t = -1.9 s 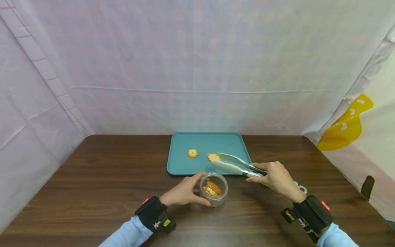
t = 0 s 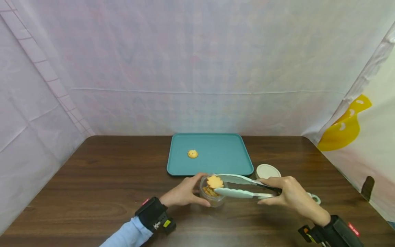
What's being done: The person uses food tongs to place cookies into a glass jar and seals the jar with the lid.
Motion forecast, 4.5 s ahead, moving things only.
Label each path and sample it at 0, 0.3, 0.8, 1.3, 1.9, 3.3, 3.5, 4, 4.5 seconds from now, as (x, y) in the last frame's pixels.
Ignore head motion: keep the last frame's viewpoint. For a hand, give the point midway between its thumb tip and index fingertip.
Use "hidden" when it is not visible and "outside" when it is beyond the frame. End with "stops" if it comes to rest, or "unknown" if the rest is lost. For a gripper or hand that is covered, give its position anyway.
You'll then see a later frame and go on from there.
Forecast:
metal tongs with mint tips: (258, 189) (258, 189) (257, 190) (257, 191) (256, 186) (226, 159) (224, 159) (221, 156) (217, 156)
right hand: (255, 192) (256, 192) (256, 193) (255, 193) (252, 189) (224, 161) (221, 161) (218, 157) (214, 157)

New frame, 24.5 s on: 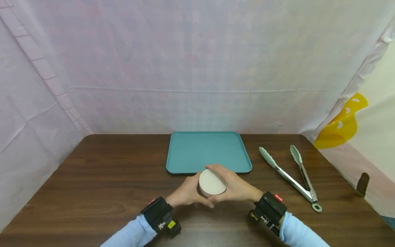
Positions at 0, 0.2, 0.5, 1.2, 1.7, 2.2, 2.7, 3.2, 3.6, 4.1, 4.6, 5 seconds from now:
clear glass jar: (211, 190) (211, 190) (211, 190) (211, 190) (211, 190) (210, 190) (211, 190) (211, 190) (211, 190) (212, 190) (212, 190) (199, 188)
white round lid: (212, 182) (212, 182) (211, 182) (213, 182) (212, 182) (211, 182) (212, 182) (211, 181) (212, 182) (213, 182) (212, 182) (199, 180)
left hand: (211, 187) (211, 187) (210, 187) (211, 187) (211, 187) (211, 187) (210, 187) (211, 187) (211, 187) (211, 186) (210, 185) (199, 183)

